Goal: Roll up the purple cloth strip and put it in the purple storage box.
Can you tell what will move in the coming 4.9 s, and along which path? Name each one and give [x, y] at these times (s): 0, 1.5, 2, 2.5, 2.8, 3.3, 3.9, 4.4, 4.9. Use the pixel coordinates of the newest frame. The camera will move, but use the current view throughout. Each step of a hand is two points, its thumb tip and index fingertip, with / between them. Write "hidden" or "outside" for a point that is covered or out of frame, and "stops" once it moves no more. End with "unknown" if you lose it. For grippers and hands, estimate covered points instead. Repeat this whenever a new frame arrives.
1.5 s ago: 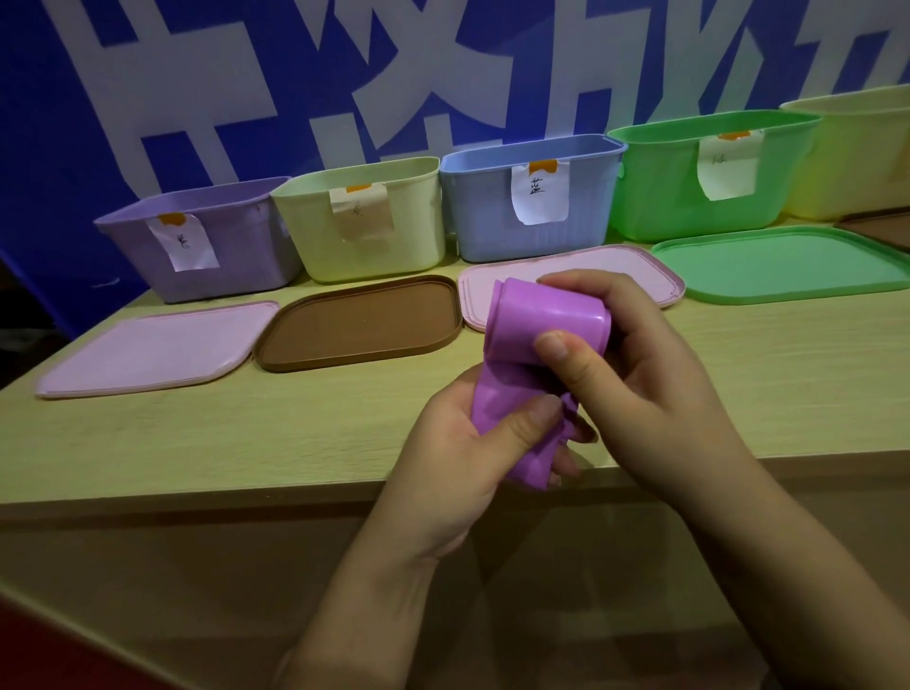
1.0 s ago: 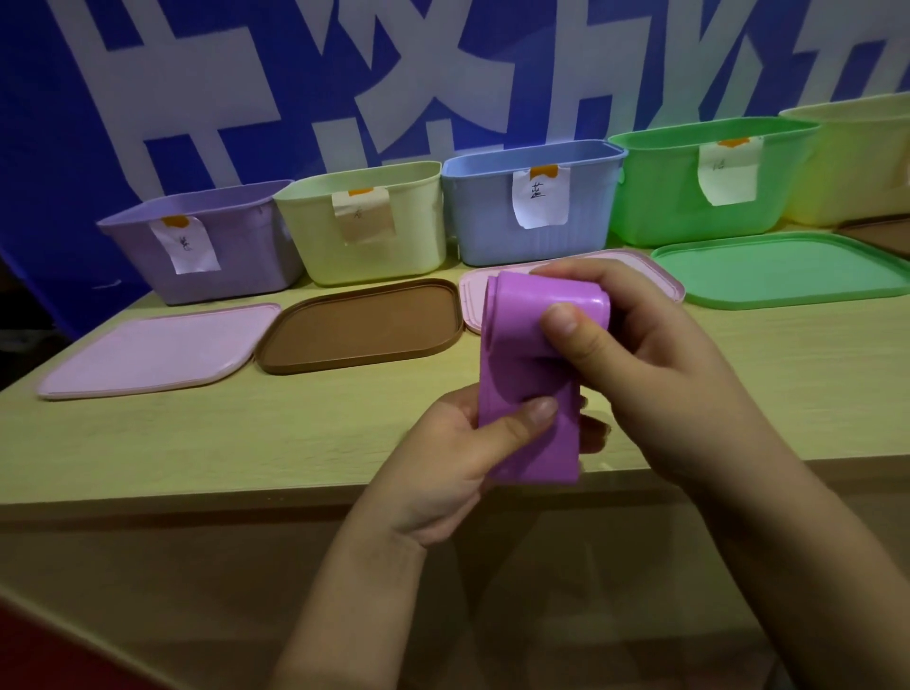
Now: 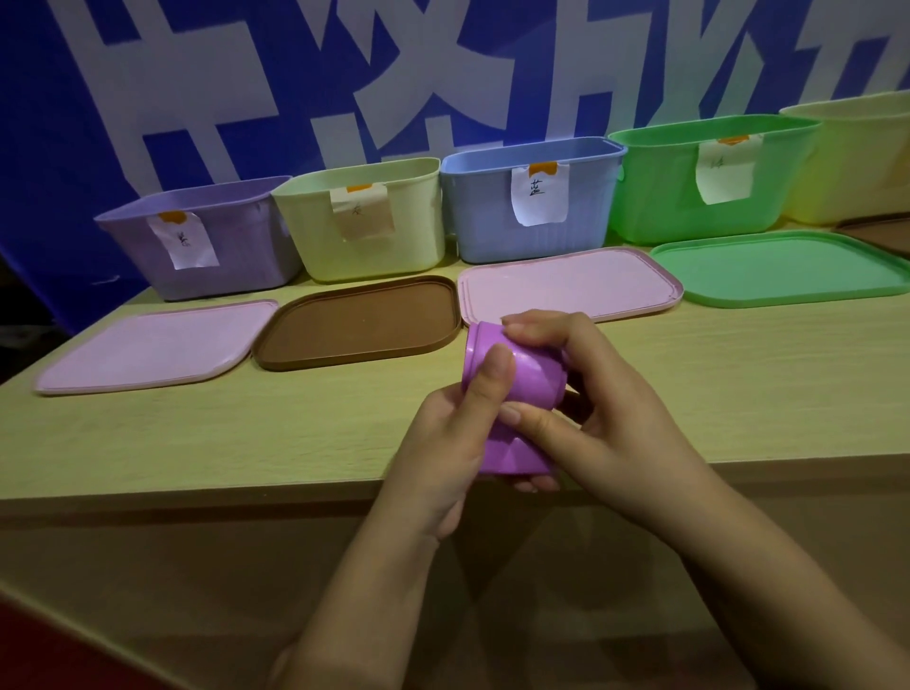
purple cloth strip: [520, 387] [503, 342] [499, 367] [531, 365] [522, 364] [489, 394] [357, 157] outside [177, 142]
left hand: [524, 342]/[555, 387] [456, 376]/[496, 347] [503, 338]/[493, 329] [590, 389]/[520, 303] [568, 384]/[511, 300] [468, 309]/[480, 357] [348, 181]/[355, 207] [127, 43]/[148, 33] [215, 191]/[213, 181]
right hand: [495, 409]/[504, 332] [501, 375]/[517, 301] [494, 424]/[496, 357] [539, 288]/[506, 373] [555, 288]/[534, 364] [494, 342]/[492, 348] [392, 175]/[403, 197] [188, 59]/[157, 68] [218, 102]/[232, 121]

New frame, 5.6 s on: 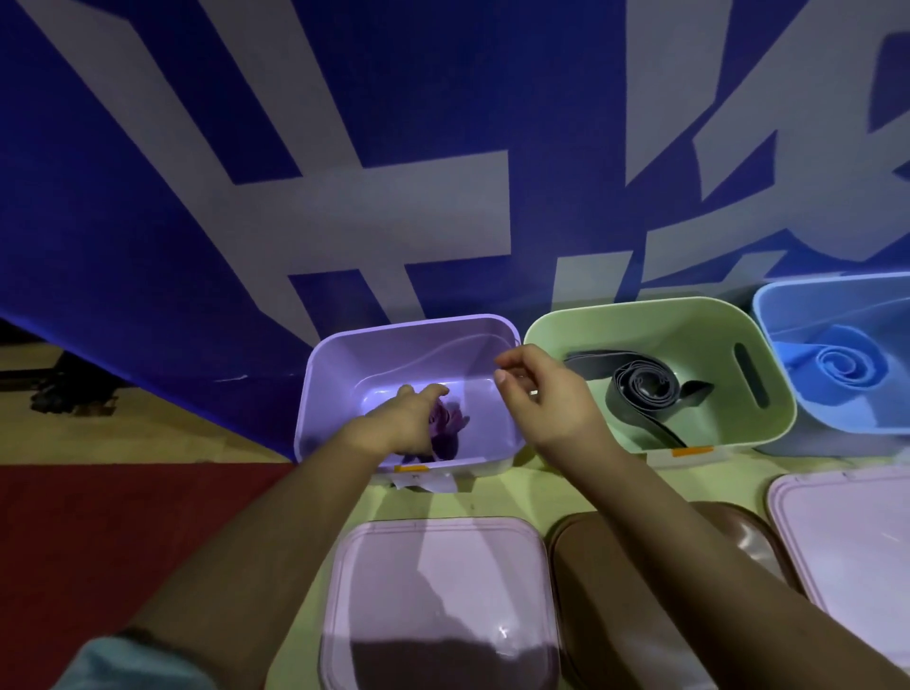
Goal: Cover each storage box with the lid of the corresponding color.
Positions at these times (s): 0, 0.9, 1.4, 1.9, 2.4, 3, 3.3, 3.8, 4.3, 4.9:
purple cloth strip: [446, 424] [387, 539] [387, 539] [387, 539] hidden hidden hidden hidden hidden hidden
pink plastic lid: [439, 609] [439, 619] [370, 624] [335, 451] [401, 393] [404, 399] [369, 428] [379, 422] [381, 416] [382, 408]
purple storage box: [412, 398] [412, 398] [412, 398] [412, 398] [412, 398] [412, 398] [386, 498] [392, 499] stops
left hand: [424, 453]/[445, 387] [309, 653]/[309, 670] [210, 656]/[227, 651] [115, 468]/[174, 477] [287, 442]/[288, 393] [295, 432]/[306, 393] [260, 444]/[262, 408] [261, 443]/[260, 411] [272, 436]/[269, 412] [281, 423]/[290, 382]
right hand: [500, 368]/[495, 364] [527, 561]/[528, 521] [494, 540]/[494, 514] [545, 432]/[530, 421] [516, 434]/[519, 404] [504, 447]/[508, 422] [469, 489]/[473, 465] [474, 455]/[485, 433] [486, 447]/[496, 416] [448, 421]/[467, 376]

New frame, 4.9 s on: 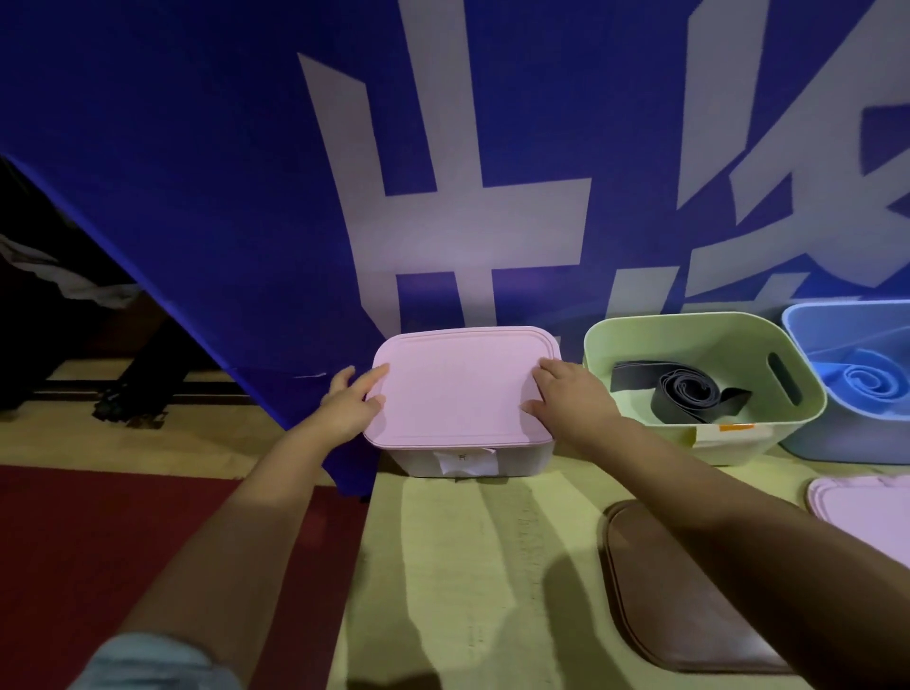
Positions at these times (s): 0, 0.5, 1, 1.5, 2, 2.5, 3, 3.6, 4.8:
brown plastic lid: [704, 595] [704, 595] [733, 593] [772, 590] [805, 462] [732, 351] [707, 364] [701, 383] [681, 394]
left hand: [375, 394]/[382, 364] [541, 452]/[545, 431] [635, 587]/[605, 573] [599, 519]/[621, 540] [655, 471]/[642, 428] [619, 358]/[617, 344] [605, 377]/[595, 361] [602, 398]/[575, 366] [665, 452]/[676, 389]
right hand: [521, 396]/[535, 364] [682, 476]/[681, 436] [788, 657]/[791, 593] [880, 625]/[879, 573] outside [837, 367]/[840, 342] [794, 371]/[804, 352] [790, 401]/[805, 380] [761, 348]/[740, 335]

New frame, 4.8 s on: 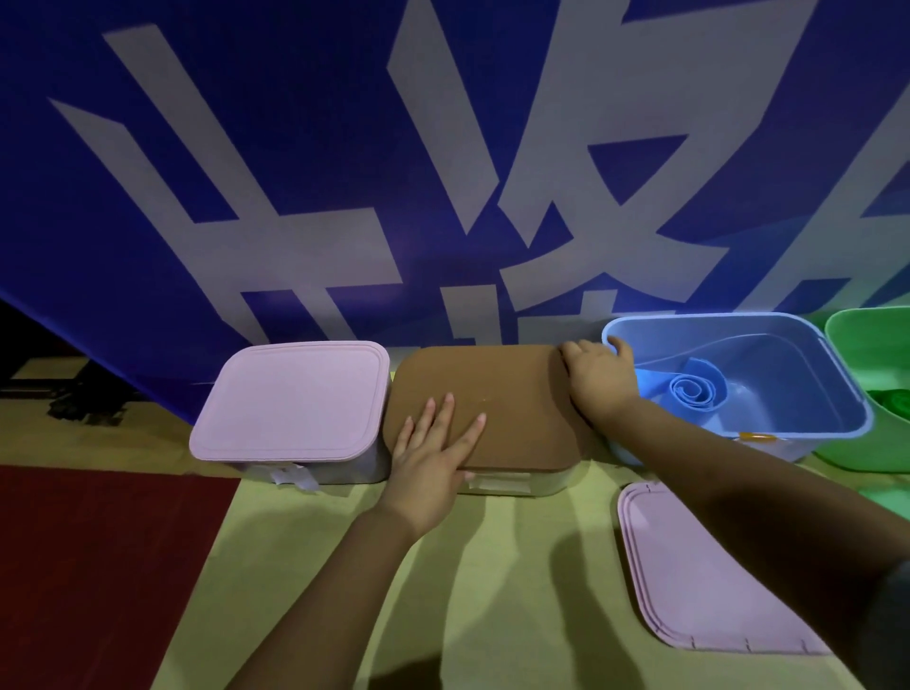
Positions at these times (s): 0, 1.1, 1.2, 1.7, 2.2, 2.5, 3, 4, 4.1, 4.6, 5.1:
pink plastic lid: [711, 580] [758, 580] [751, 579] [802, 571] [868, 512] [785, 396] [741, 370] [722, 397] [724, 402] [716, 391] [715, 378]
left hand: [468, 463]/[479, 404] [654, 617]/[655, 612] [656, 614]/[648, 598] [700, 542]/[697, 511] [711, 513]/[727, 499] [657, 422]/[645, 396] [634, 411]/[609, 393] [637, 450]/[606, 421] [642, 443]/[613, 423] [678, 451]/[653, 406] [692, 445]/[654, 396]
right hand: [574, 361]/[565, 347] [762, 658]/[775, 603] [748, 661]/[762, 603] [881, 631]/[860, 585] outside outside [871, 389]/[872, 365] [851, 429]/[850, 403] [844, 437]/[844, 405] [839, 426]/[830, 391] [843, 396]/[815, 387]

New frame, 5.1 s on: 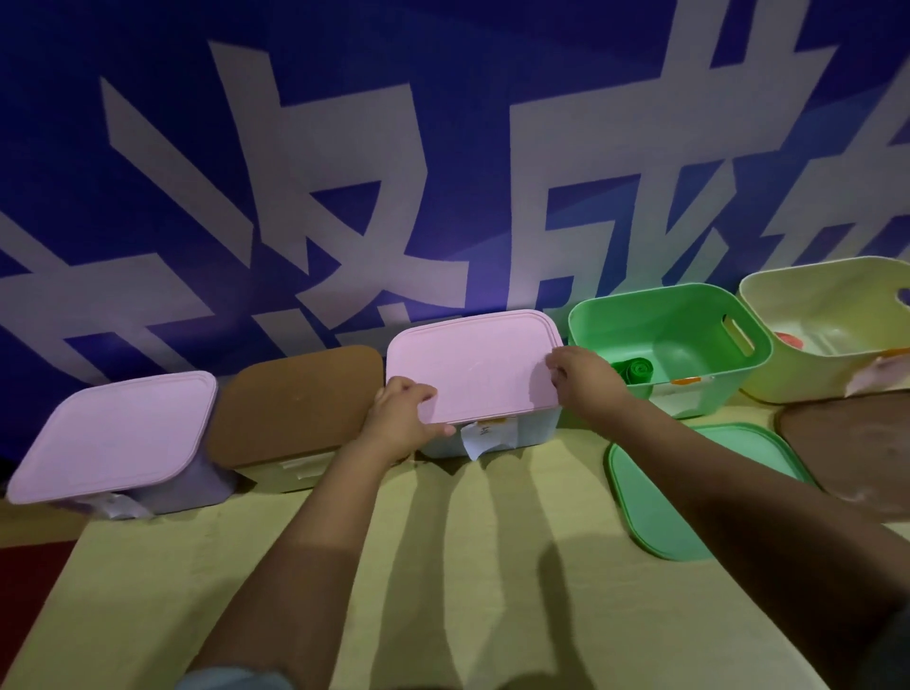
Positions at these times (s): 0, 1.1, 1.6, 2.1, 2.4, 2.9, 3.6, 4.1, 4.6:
green plastic lid: [704, 491] [702, 497] [723, 460] [699, 366] [675, 330] [651, 334] [644, 349] [647, 342] [655, 346]
left hand: [451, 423]/[432, 387] [649, 513]/[628, 504] [661, 438]/[651, 452] [643, 417]/[637, 389] [607, 354]/[601, 333] [616, 375]/[598, 352] [608, 396]/[608, 353] [623, 371]/[611, 355] [832, 481]/[808, 461]
right hand: [560, 368]/[549, 363] [795, 571]/[764, 503] [833, 463]/[832, 433] [832, 307]/[853, 270] [784, 319]/[781, 304] [735, 317]/[754, 304] [728, 332]/[733, 320] [814, 366]/[808, 335] outside

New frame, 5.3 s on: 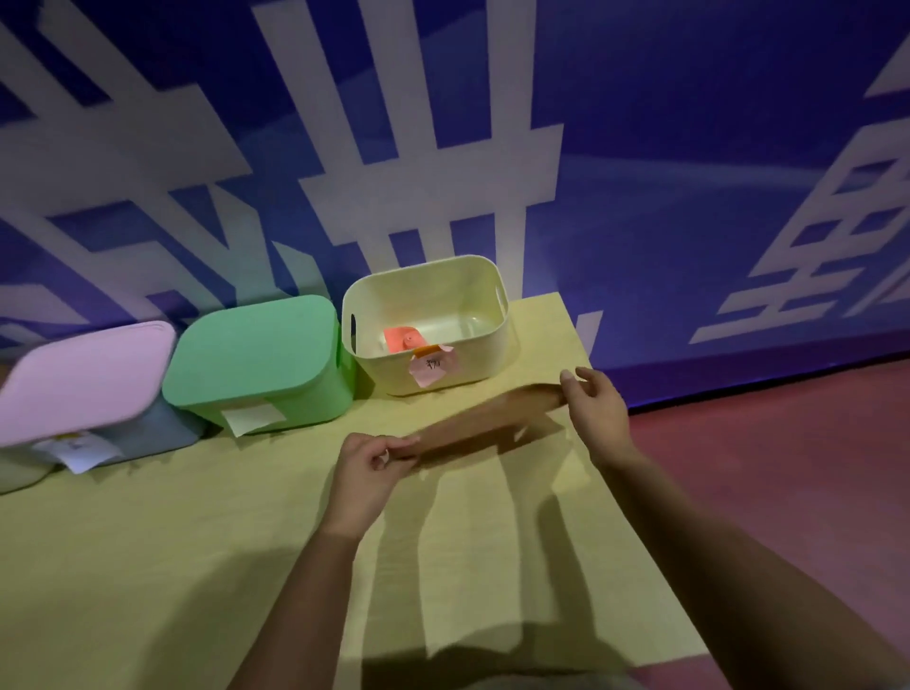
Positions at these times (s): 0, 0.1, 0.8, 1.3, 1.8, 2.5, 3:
brown plastic lid: [481, 421] [465, 408] [433, 302] [430, 310] [432, 322] [437, 324] [431, 318]
left hand: [411, 461]/[411, 443] [395, 422]/[392, 414] [334, 345]/[324, 333] [367, 349]/[348, 334] [375, 363]/[341, 340] stops
right hand: [566, 370]/[574, 367] [568, 334]/[560, 343] [491, 252]/[497, 255] [473, 264]/[491, 245] [479, 277]/[498, 260] [487, 279]/[510, 259] [481, 276]/[500, 258]

